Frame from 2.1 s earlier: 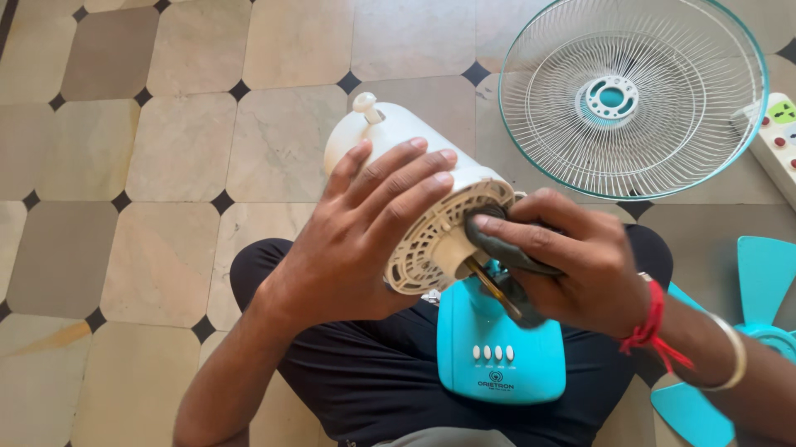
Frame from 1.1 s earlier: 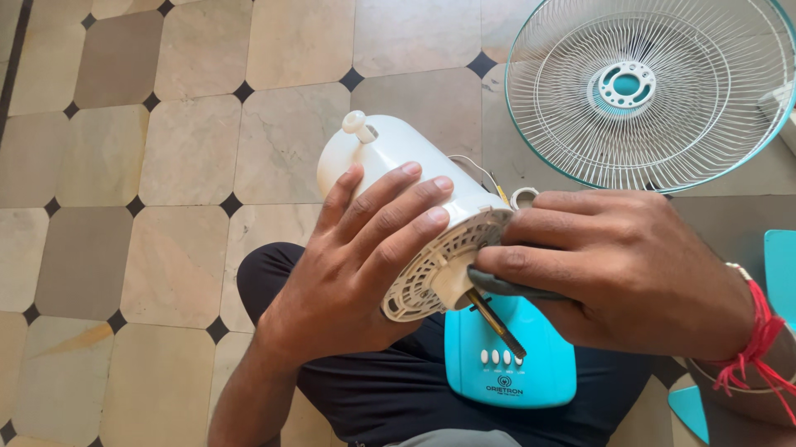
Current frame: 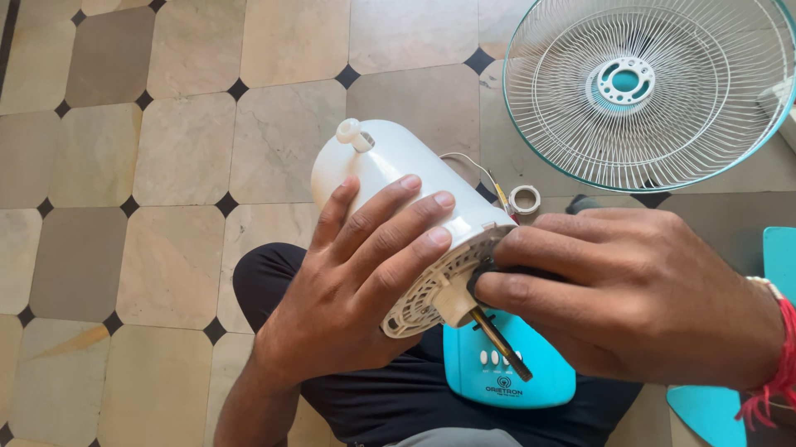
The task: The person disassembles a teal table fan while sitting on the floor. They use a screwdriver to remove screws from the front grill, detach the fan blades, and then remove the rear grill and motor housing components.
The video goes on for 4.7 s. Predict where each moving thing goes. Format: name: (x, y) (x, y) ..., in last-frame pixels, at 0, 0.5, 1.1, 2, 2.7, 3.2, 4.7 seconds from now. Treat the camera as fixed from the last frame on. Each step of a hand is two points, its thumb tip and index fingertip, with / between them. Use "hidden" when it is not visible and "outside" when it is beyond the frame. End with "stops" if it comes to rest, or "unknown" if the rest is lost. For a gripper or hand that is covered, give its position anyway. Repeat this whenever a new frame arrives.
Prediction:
table fan body with white motor and teal base: (445, 273) (449, 271) (430, 281) (419, 283) (448, 262) (452, 265) (443, 256)
dark grey cloth: (504, 271) (499, 277) (453, 244) (475, 239) (440, 313) (421, 356) (481, 282)
left hand: (447, 313)/(440, 235) (438, 310)/(435, 231) (441, 301)/(425, 226) (435, 306)/(426, 215) (442, 299)/(429, 213) (437, 294)/(435, 216) (444, 288)/(424, 206)
right hand: (519, 308)/(491, 284) (519, 297)/(506, 270) (475, 272)/(469, 246) (488, 287)/(426, 264) (467, 323)/(462, 298) (435, 370)/(412, 330) (467, 312)/(468, 279)

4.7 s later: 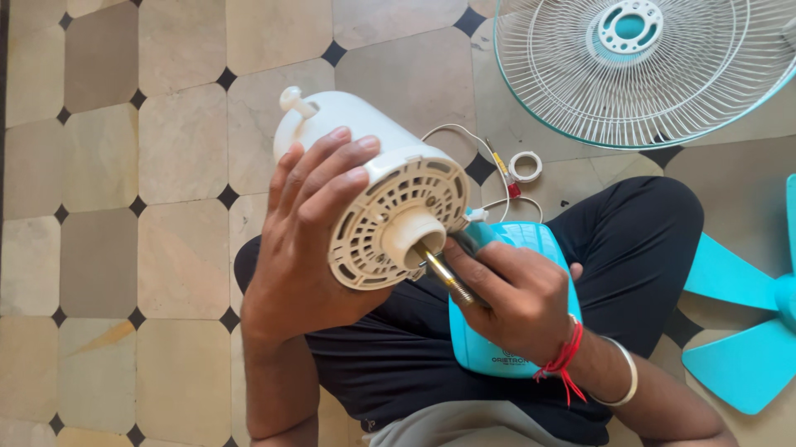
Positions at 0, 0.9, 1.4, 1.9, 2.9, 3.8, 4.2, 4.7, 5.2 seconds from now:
table fan body with white motor and teal base: (400, 223) (406, 223) (413, 220) (417, 218) (420, 221) (416, 212) stops
dark grey cloth: (464, 243) (480, 232) (499, 227) (503, 227) (489, 249) (489, 237) (476, 254) (480, 248) (480, 238)
left hand: (414, 255)/(363, 173) (420, 252)/(366, 171) (423, 249)/(371, 173) (430, 249)/(378, 172) (437, 250)/(380, 172) (431, 246)/(373, 164) (431, 246)/(374, 168) (434, 243)/(373, 164) (433, 242)/(368, 164)
right hand: (453, 275)/(447, 242) (487, 235)/(476, 206) (483, 237)/(487, 223) (480, 238)/(510, 210) (478, 252)/(486, 236) (461, 247)/(487, 205) (452, 255)/(467, 228) (464, 249)/(467, 220) (461, 236)/(465, 208)

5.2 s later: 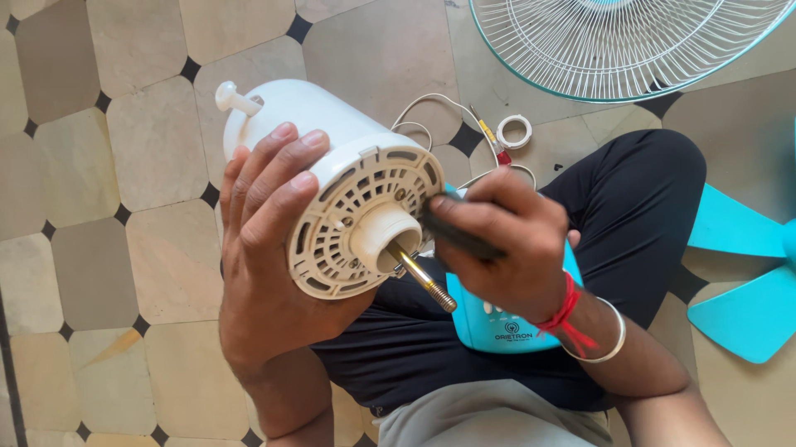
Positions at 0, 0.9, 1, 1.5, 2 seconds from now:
table fan body with white motor and teal base: (372, 222) (356, 222) (354, 222) (348, 223) (321, 178)
dark grey cloth: (458, 233) (450, 256) (452, 256) (577, 173) (528, 153)
left hand: (403, 248)/(307, 179) (381, 251)/(291, 175) (378, 252)/(289, 176) (357, 252)/(243, 165) (315, 217)/(213, 133)
right hand: (439, 231)/(438, 204) (424, 253)/(414, 226) (425, 250)/(420, 223) (601, 102)/(604, 83) (519, 163)/(531, 128)

